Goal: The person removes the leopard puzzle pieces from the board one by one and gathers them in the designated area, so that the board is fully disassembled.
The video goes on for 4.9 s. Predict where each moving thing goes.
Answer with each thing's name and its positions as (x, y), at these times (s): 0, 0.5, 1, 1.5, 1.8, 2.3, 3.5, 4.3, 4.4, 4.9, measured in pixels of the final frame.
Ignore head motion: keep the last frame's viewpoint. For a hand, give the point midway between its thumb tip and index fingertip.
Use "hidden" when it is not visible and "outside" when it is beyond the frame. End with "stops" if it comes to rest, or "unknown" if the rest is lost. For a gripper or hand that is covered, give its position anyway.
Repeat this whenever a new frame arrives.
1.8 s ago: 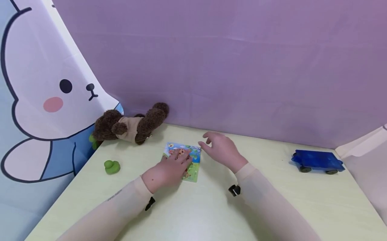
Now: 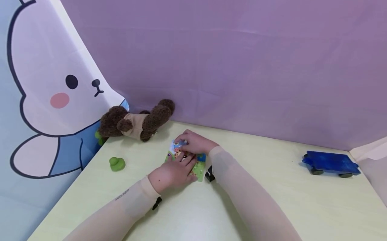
light blue corner puzzle piece with leopard ear: (175, 145) (175, 146) (175, 146) (174, 147) (174, 147) (173, 147) (176, 146) (177, 146) (178, 145) (193, 140)
right hand: (175, 146) (175, 146) (173, 145) (173, 146) (173, 146) (173, 145) (175, 142) (176, 141) (177, 139) (193, 135)

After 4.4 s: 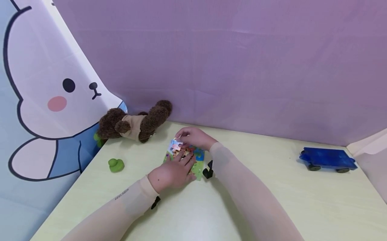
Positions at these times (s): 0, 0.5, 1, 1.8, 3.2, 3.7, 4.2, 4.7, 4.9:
light blue corner puzzle piece with leopard ear: (176, 145) (191, 139) (218, 142) (223, 151) stops
right hand: (175, 139) (191, 134) (218, 138) (222, 147) (220, 147) (209, 136) (189, 132) (181, 144) (182, 145)

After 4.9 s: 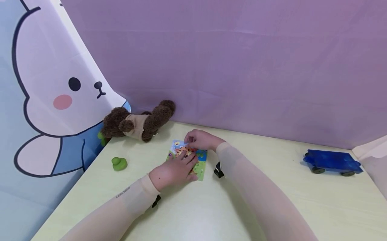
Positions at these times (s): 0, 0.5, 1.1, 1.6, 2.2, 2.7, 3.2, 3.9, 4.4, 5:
orange spotted leopard head puzzle piece: (188, 148) (188, 148) (185, 149) (184, 149) (184, 148) (186, 148) (190, 143) (212, 136) (239, 141) (239, 153)
right hand: (184, 146) (184, 146) (182, 147) (182, 148) (182, 145) (185, 144) (187, 138) (211, 130) (237, 138) (235, 149)

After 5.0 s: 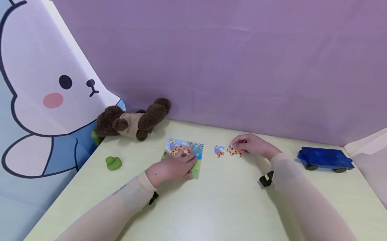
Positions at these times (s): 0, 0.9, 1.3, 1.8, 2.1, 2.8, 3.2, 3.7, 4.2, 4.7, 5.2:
right hand: (231, 147) (229, 149) (230, 149) (223, 139) (201, 139) (190, 149) (191, 150) (191, 150) (191, 150) (190, 149) (191, 146)

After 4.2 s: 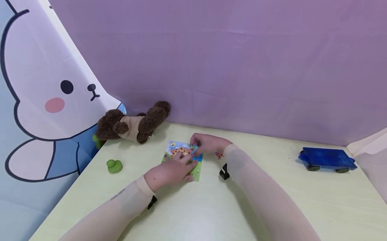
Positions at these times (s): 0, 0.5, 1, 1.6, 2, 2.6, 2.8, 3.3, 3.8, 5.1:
blue and green corner puzzle piece: (197, 149) (196, 149) (197, 149) (196, 148) (197, 148) (206, 145) (213, 144) (236, 143) (254, 151) (254, 158)
right hand: (191, 151) (191, 151) (191, 148) (192, 148) (193, 146) (202, 141) (209, 139) (234, 139) (251, 145) (250, 153)

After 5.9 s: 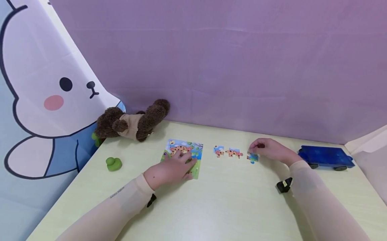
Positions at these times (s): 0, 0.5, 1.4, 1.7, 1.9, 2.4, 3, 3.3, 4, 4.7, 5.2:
right hand: (249, 151) (244, 145) (192, 140) (179, 145) (173, 145) (169, 151) stops

